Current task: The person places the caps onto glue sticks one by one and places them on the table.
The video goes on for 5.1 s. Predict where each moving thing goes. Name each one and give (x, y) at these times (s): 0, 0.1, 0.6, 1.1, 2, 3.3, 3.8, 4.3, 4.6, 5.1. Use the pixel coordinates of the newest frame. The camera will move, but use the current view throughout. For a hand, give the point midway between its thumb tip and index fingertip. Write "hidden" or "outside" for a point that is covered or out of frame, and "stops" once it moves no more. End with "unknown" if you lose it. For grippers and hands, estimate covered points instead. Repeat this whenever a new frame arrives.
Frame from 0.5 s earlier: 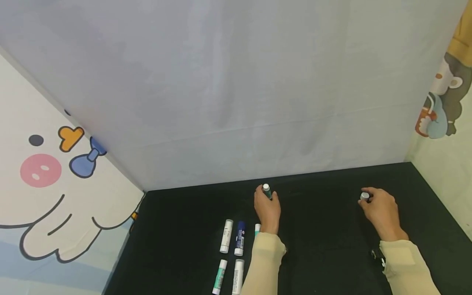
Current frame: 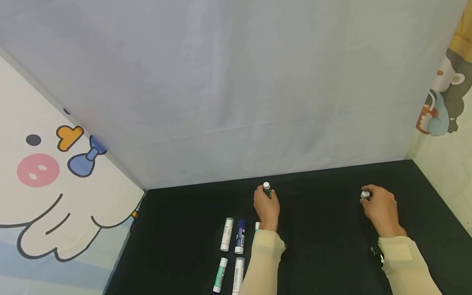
green glue stick: (267, 189) (267, 190) (270, 191) (280, 199) (284, 221) (279, 238) (278, 241) (277, 246) (276, 248) (273, 254)
white glue stick cap: (365, 194) (365, 196) (364, 198) (352, 202) (325, 210) (298, 225) (292, 230) (286, 237) (284, 239) (281, 245)
left hand: (264, 186) (264, 186) (268, 186) (277, 195) (281, 216) (277, 231) (275, 234) (275, 238) (275, 241) (272, 246)
right hand: (353, 192) (354, 192) (354, 193) (342, 197) (316, 206) (292, 220) (286, 225) (280, 231) (277, 234) (273, 239)

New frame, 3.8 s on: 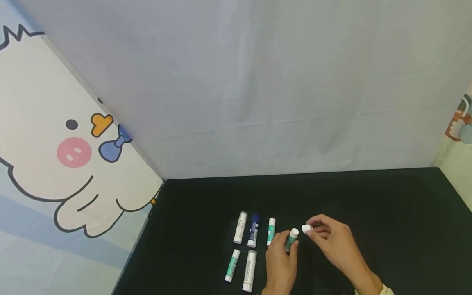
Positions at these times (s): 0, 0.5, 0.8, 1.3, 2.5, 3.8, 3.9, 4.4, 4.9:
green glue stick: (291, 238) (290, 243) (289, 245) (286, 251) (283, 258) (282, 259) (280, 259) (276, 260) (274, 264)
white glue stick cap: (307, 229) (300, 235) (298, 237) (294, 242) (288, 250) (285, 252) (283, 250) (278, 251) (275, 254)
left hand: (289, 231) (288, 235) (288, 238) (285, 243) (282, 252) (279, 257) (278, 257) (273, 256) (269, 261)
right hand: (300, 223) (294, 228) (291, 231) (287, 236) (280, 244) (275, 245) (273, 245) (269, 244) (266, 249)

